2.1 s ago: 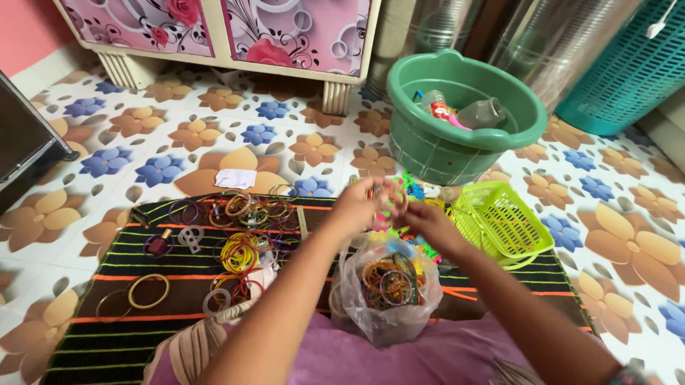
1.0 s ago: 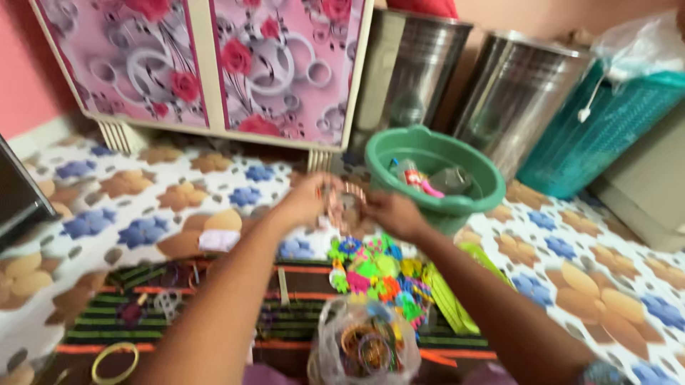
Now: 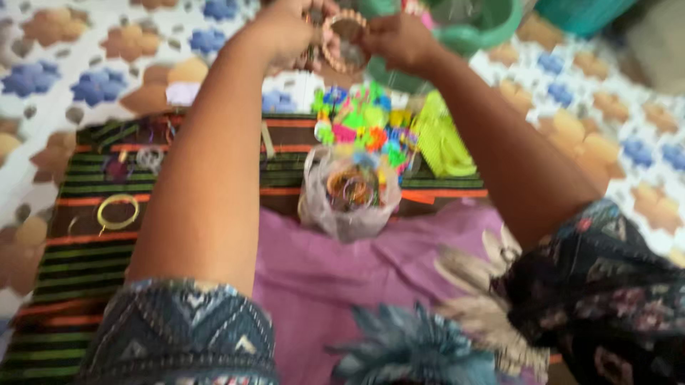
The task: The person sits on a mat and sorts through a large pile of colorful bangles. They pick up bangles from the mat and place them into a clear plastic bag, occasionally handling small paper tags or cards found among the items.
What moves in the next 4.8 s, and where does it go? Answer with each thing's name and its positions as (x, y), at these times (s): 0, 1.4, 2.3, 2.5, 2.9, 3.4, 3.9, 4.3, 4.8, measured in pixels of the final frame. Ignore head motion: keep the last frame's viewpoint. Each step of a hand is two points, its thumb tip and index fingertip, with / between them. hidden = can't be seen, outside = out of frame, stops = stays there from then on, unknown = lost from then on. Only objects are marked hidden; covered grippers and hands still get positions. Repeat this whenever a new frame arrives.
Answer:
peach beaded bangle: (346, 42) (350, 129) (353, 134) (351, 134) (351, 134) (351, 140) (353, 139) (355, 135) (354, 132)
bunch of thin red and metal bangles: (314, 34) (323, 123) (328, 129) stops
left hand: (329, 35)/(333, 26) (338, 126)/(340, 116) (341, 135)/(342, 122) (340, 134)/(341, 121) (339, 133)/(339, 123) (338, 136)/(337, 128) (340, 139)/(341, 129) stops
right hand: (367, 43)/(367, 45) (365, 126)/(366, 118) (365, 132)/(365, 120) (364, 132)/(364, 119) (363, 131)/(363, 118) (362, 137)/(367, 123) (365, 137)/(369, 124) (368, 130)/(370, 118) (366, 129)/(369, 115)

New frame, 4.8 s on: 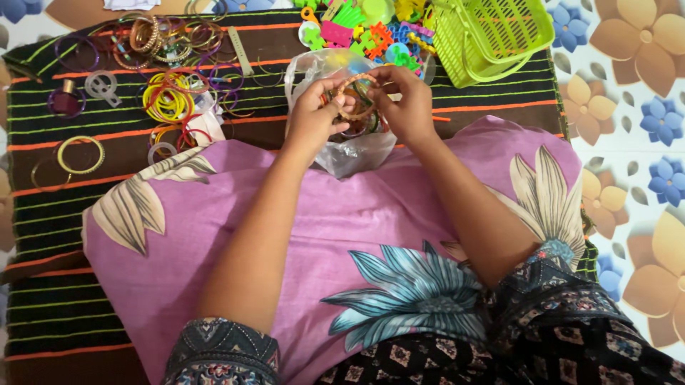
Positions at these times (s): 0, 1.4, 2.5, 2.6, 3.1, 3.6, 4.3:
peach beaded bangle: (358, 96) (361, 100) (358, 107) stops

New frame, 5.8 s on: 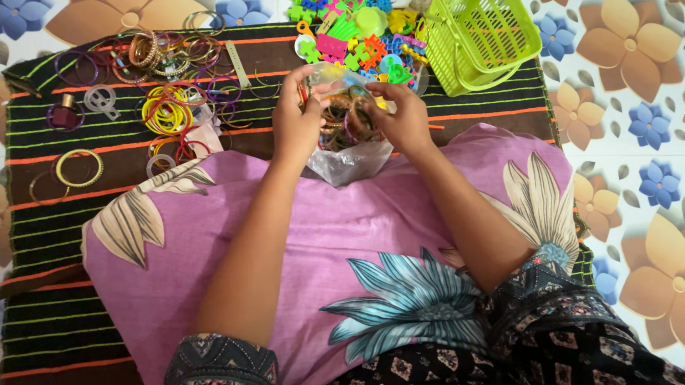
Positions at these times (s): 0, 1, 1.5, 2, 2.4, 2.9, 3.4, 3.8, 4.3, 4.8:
bunch of thin red and metal bangles: (319, 94) (343, 98) (340, 99) (340, 102) (339, 103) (339, 101) (340, 98) (341, 102) stops
left hand: (318, 95)/(313, 69) (327, 96)/(327, 77) (320, 96)/(322, 78) (321, 95)/(324, 78) (320, 94)/(323, 77) (320, 95)/(322, 75) (325, 89)/(327, 65) (332, 93)/(336, 69) (340, 100)/(347, 78) (333, 96)/(336, 85)

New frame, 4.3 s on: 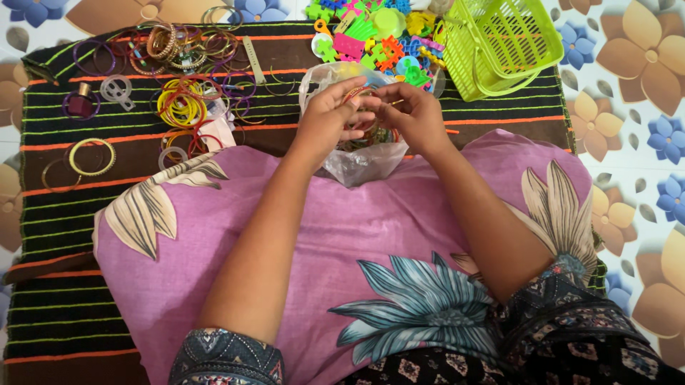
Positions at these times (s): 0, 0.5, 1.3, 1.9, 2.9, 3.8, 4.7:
left hand: (356, 101)/(362, 80) (348, 97)/(351, 86) (331, 91)/(334, 73) (323, 90)/(328, 69) (346, 90)/(341, 89) (351, 90)/(361, 81) (342, 98)/(344, 94)

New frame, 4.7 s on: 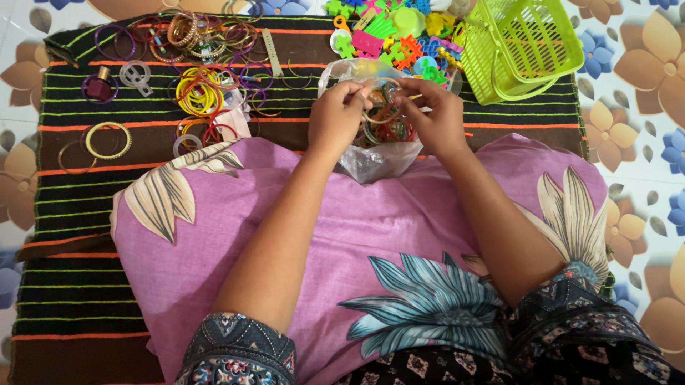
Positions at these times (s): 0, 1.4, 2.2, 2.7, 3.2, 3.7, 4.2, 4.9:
bunch of yellow and red bangles: (200, 92) (200, 92) (200, 92) (211, 82) (222, 73) (232, 63) (237, 50) (238, 59)
left hand: (363, 92)/(365, 89) (351, 95)/(327, 83) (208, 42)/(186, 46) (199, 57)/(193, 60) (206, 66)/(200, 64) (228, 33)/(225, 53) (250, 31)/(241, 56) (235, 38)/(227, 45)
right hand: (398, 100)/(398, 82) (387, 80)/(384, 59) (238, 70)/(223, 50) (213, 102)/(201, 56) (223, 102)/(213, 66) (253, 65)/(246, 53) (256, 31)/(244, 36) (274, 47)/(264, 51)

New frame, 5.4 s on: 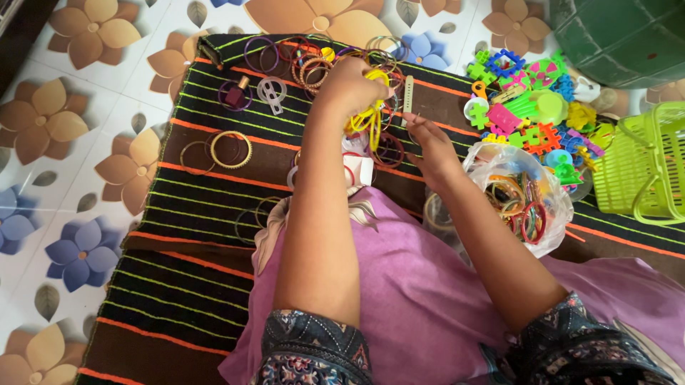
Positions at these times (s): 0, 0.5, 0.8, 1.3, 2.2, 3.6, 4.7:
bunch of yellow and red bangles: (369, 112) (404, 111) (430, 119) (522, 184) (599, 216) (563, 218) (565, 229)
left hand: (390, 91)/(373, 83) (423, 82)/(421, 86) (435, 75)/(434, 76) (504, 155)/(503, 142) (547, 207)/(533, 174) (524, 183)/(514, 156) (538, 211)/(545, 165)
right hand: (414, 125)/(407, 116) (436, 107)/(404, 108) (469, 107)/(437, 111) (556, 171)/(542, 165) (645, 201)/(627, 179) (607, 217)/(593, 204) (651, 210)/(637, 205)

